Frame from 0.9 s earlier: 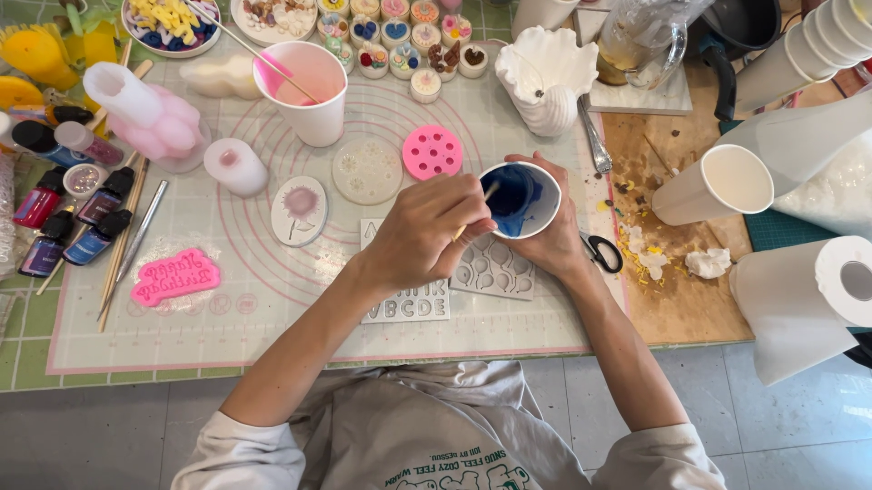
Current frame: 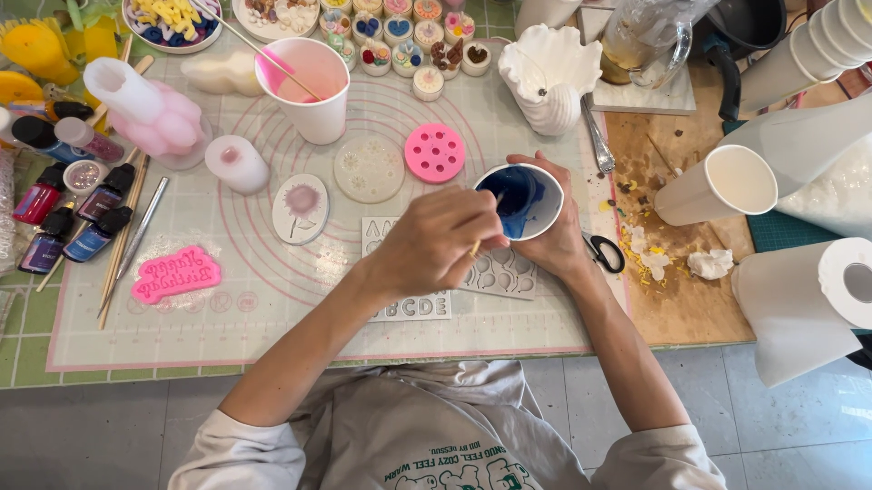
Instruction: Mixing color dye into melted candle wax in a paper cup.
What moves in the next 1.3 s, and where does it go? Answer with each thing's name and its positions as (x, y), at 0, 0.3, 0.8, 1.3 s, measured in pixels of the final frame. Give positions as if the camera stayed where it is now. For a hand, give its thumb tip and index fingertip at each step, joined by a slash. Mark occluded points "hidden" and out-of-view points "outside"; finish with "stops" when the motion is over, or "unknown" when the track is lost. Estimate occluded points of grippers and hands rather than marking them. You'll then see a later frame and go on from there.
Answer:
left hand: (506, 242)/(484, 233) (506, 244)/(488, 234) (512, 245)/(490, 235) (519, 247)/(503, 238)

